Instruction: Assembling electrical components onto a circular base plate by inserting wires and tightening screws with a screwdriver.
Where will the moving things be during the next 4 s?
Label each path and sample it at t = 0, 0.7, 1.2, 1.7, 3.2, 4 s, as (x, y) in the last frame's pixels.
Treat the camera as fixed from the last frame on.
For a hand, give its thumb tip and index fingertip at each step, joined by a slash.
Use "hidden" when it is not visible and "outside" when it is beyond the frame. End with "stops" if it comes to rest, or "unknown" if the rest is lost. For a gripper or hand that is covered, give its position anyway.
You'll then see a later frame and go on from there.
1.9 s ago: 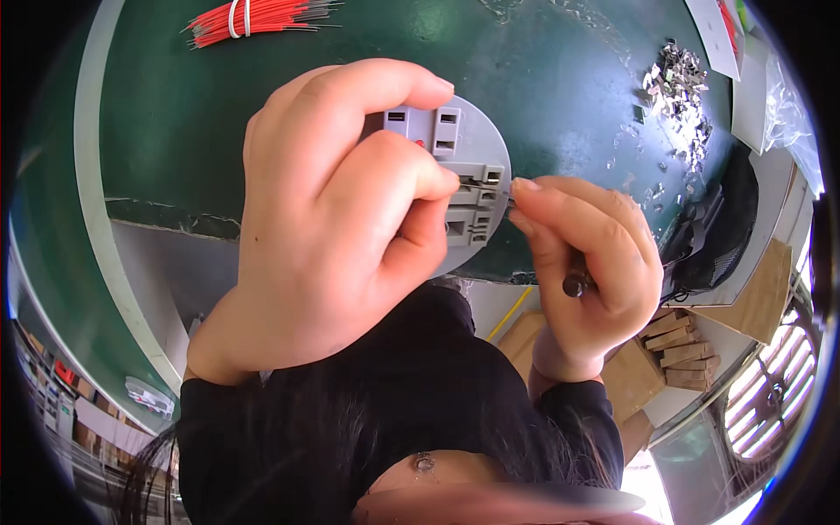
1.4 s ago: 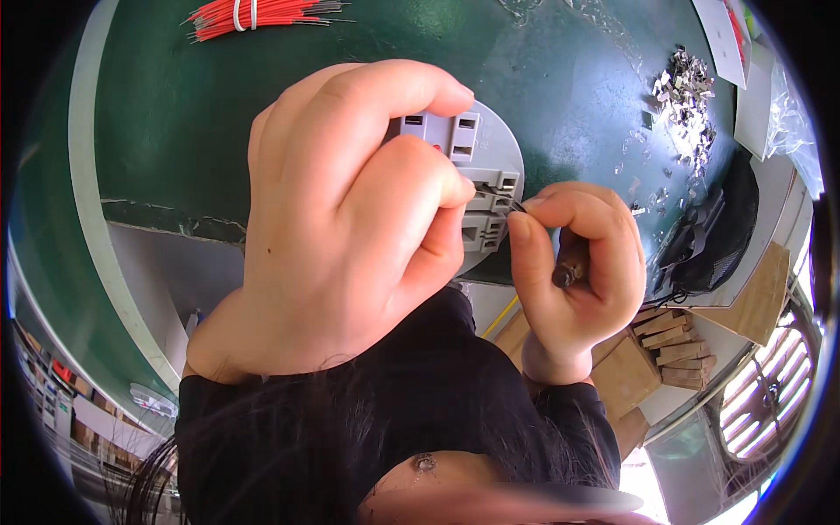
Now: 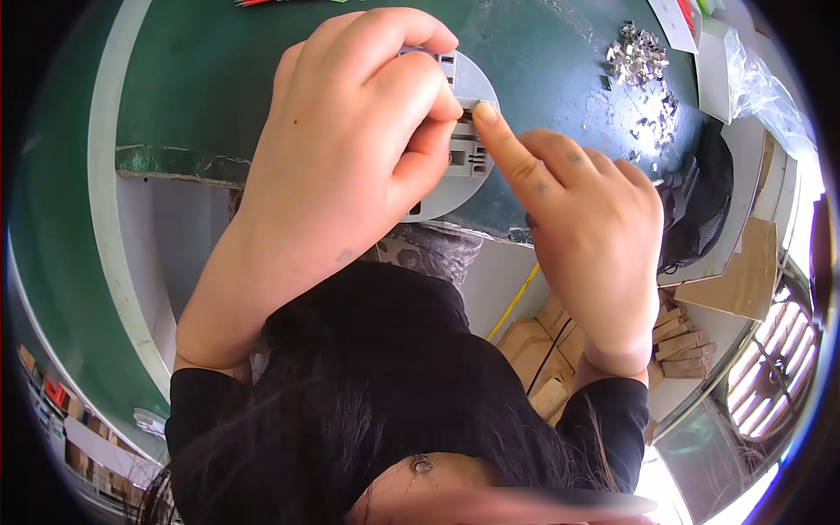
round gray base plate: (436, 138) (450, 142) (443, 143) (428, 137) (100, 371) (100, 371)
small screwdriver: hidden (518, 150) (539, 121) (508, 94) hidden (600, 214)
left hand: (427, 117)/(439, 112) (417, 174)/(447, 125) (401, 240)/(460, 130) (400, 224)/(447, 118) (231, 0)/outside (324, 126)/outside
right hand: (538, 185)/(491, 127) (773, 330)/(652, 276) (781, 265)/(638, 217) (773, 124)/(604, 114) unknown

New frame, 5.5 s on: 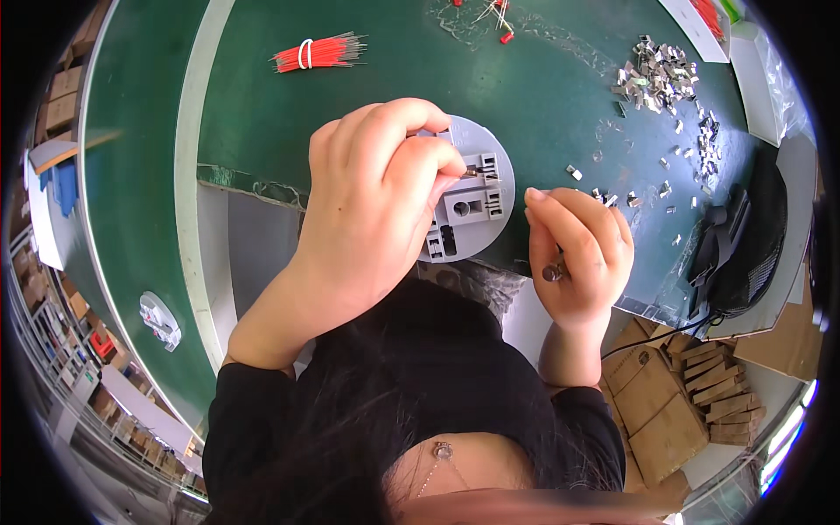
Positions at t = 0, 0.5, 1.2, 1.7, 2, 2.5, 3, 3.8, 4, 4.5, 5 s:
round gray base plate: (453, 189) (442, 176) (475, 172) (487, 164) (495, 160) (477, 167) (480, 166) (479, 171) (478, 173) (486, 172) (493, 169)
small screwdriver: (555, 270) (526, 287) (586, 263) (580, 257) (561, 250) (640, 241) (593, 260) (574, 237) (570, 238) (540, 244) (550, 242)
small metal clip: hidden hidden hidden hidden hidden (584, 199) (541, 187) (529, 193) (526, 193) (510, 188) (507, 187)
left hand: (437, 172)/(446, 164) (427, 178)/(436, 164) (439, 189)/(452, 176) (445, 189)/(458, 172) (450, 181)/(465, 164) (436, 173)/(445, 166) (437, 183)/(448, 171) (441, 181)/(450, 168) (442, 179)/(449, 167) (445, 183)/(456, 168) (447, 185)/(460, 170)
right hand: (539, 210)/(536, 196) (504, 233)/(500, 204) (548, 217)/(550, 193) (549, 218)/(540, 181) (561, 213)/(535, 169) (601, 207)/(600, 163) (546, 200)/(541, 173) (517, 206)/(546, 199) (512, 206)/(540, 201) (539, 197)/(532, 178) (538, 220)/(521, 183)

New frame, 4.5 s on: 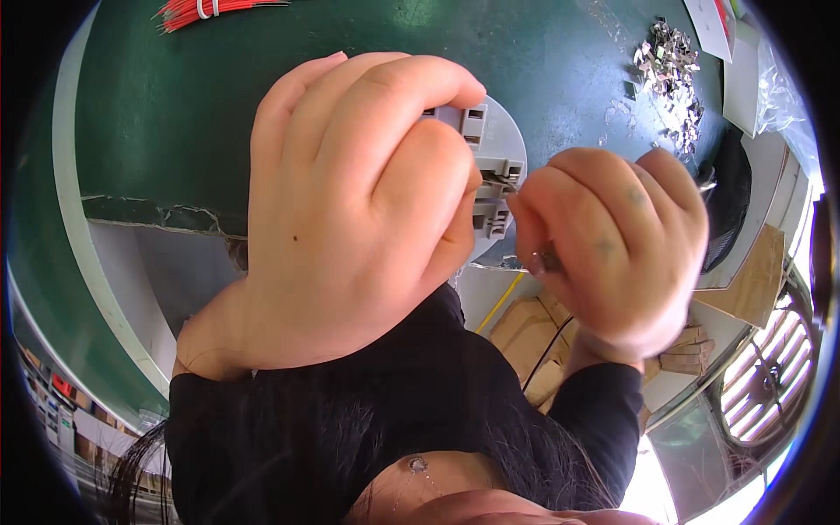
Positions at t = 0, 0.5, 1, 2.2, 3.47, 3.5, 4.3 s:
round gray base plate: (486, 177) (491, 177) (481, 168) (465, 153) (119, 361) stops
small screwdriver: (545, 260) (553, 254) (595, 273) (517, 197) (562, 207) (571, 206) outside
banded bundle of red wires: (217, 7) (217, 7) (217, 7) (217, 7) (217, 7) (217, 7) outside
left hand: (418, 177)/(445, 170) (421, 179)/(448, 171) (425, 168)/(441, 169) (410, 264)/(464, 191) unknown
right hand: (536, 194)/(543, 185) (533, 219)/(523, 185) (589, 434)/(572, 351) (702, 463)/(642, 312) (535, 183)/(555, 158) (537, 177)/(557, 150) outside

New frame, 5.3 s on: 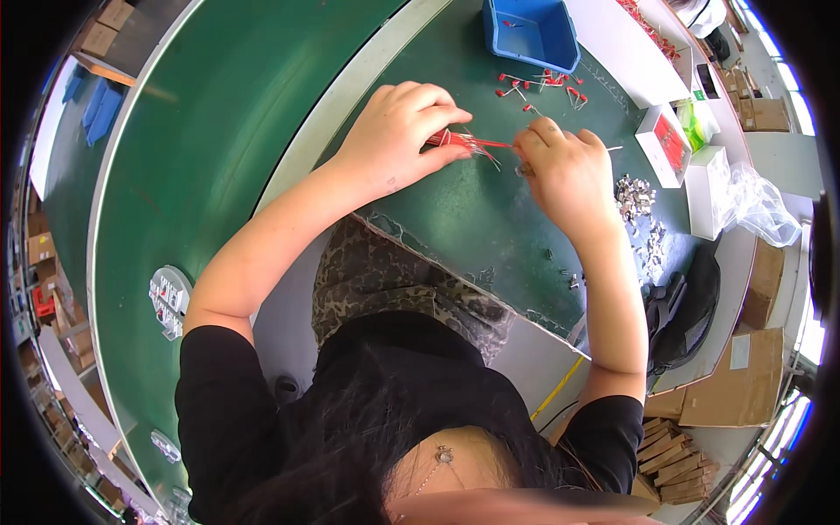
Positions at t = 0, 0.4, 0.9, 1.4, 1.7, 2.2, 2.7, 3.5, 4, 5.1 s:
small screwdriver: (524, 169) (536, 184) (557, 199) (535, 223) (514, 221) (513, 218) (538, 213) (505, 224) (492, 223) (490, 220)
small bunch of red wires: (493, 144) (513, 157) (513, 171) (496, 194) (483, 203) (478, 199) (495, 192) (480, 208) (474, 205) (478, 201)
left hand: (463, 149)/(464, 128) (492, 179)/(507, 152) (490, 176)/(492, 161) (499, 209)/(497, 196) (480, 205)/(487, 189) (468, 212)/(465, 196) (450, 192)/(446, 188) (473, 209)/(475, 195) (466, 206)/(470, 197) (477, 207)/(474, 197)
right hand: (525, 156)/(525, 145) (541, 172)/(540, 158) (530, 192)/(536, 176) (503, 210)/(506, 193) (490, 215)/(490, 200) (492, 212)/(493, 200) (506, 202)/(512, 191) (488, 217)/(488, 205) (478, 215)/(479, 206) (479, 213)/(478, 204)

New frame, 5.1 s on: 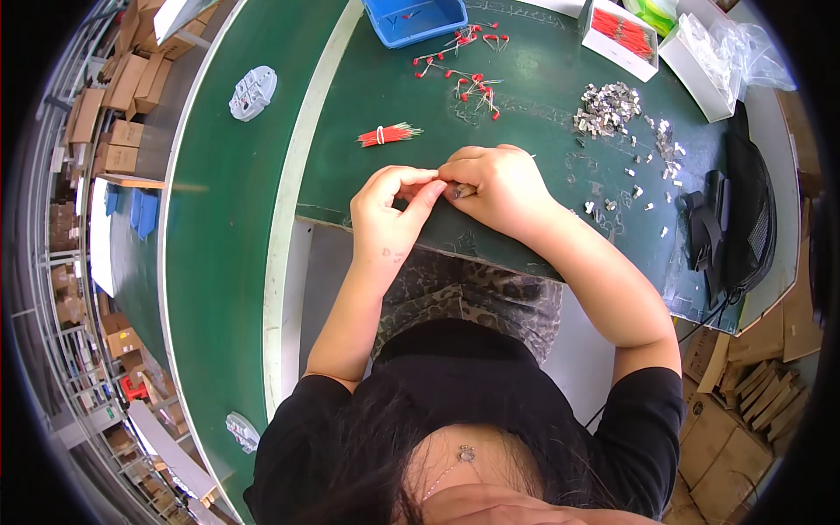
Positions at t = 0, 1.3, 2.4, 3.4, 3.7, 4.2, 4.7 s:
small screwdriver: (462, 190) (470, 176) (506, 155) (509, 142) (513, 146) (497, 170) (495, 165)
small bunch of red wires: (440, 177) (435, 164) (462, 128) (464, 126) (465, 125) (454, 152) (458, 139)
left hand: (439, 182)/(432, 175) (428, 161)/(425, 154) (444, 114)/(441, 115) (450, 109)/(442, 106) (451, 126)/(441, 112) (442, 155)/(447, 146) (452, 140)/(452, 134)
right hand: (447, 188)/(443, 180) (440, 183)/(439, 169) (465, 148)/(472, 135) (463, 142)/(469, 140) (460, 143)/(463, 136) (455, 168)/(455, 150) (463, 159)/(462, 144)

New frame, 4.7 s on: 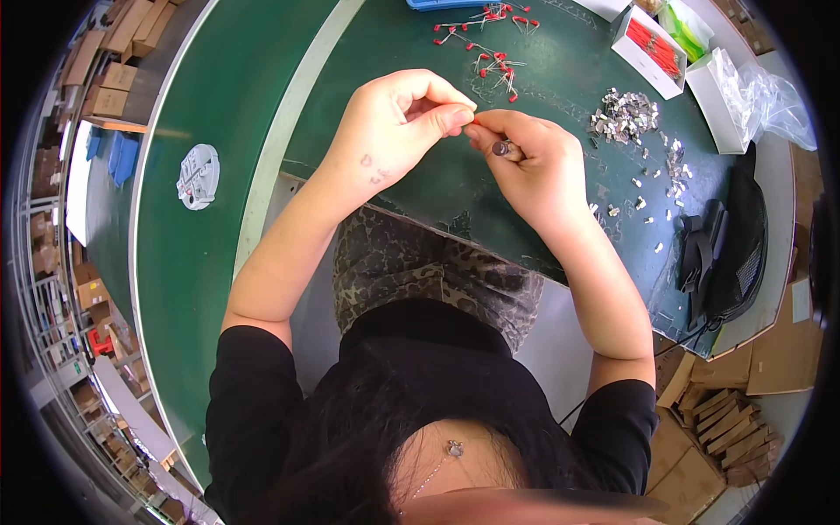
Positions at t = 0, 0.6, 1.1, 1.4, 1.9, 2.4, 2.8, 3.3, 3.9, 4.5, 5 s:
round gray base plate: (198, 176) (198, 176) (194, 202) (348, 145) (488, 184) (488, 184) (488, 184) (473, 196) (475, 192) (479, 189) (481, 189)
small screwdriver: (507, 150) (516, 144) (689, 77) (690, 72) (691, 63) (571, 237) (547, 223) (548, 273) (560, 247) (547, 240) (542, 241)
small bunch of red wires: (472, 115) (483, 110) (661, 50) hidden hidden hidden hidden hidden hidden hidden hidden
left hand: (468, 115)/(468, 109) (337, 88)/(338, 54) (196, 202)/(172, 189) (347, 201)/(322, 103) (485, 161)/(499, 107) (511, 97)/(514, 95) (461, 200)/(469, 190) (463, 196)/(471, 186) (463, 200)/(473, 188) stops
right hand: (474, 137)/(475, 121) (482, 127)/(490, 112) (656, 60)/(666, 57) (647, 50)/(653, 49) (666, 55)/(671, 52) (571, 223)/(564, 205) (538, 209)/(535, 190) (525, 245)/(523, 217) (530, 220)/(533, 201) (536, 219)/(528, 194) (537, 221)/(518, 194)

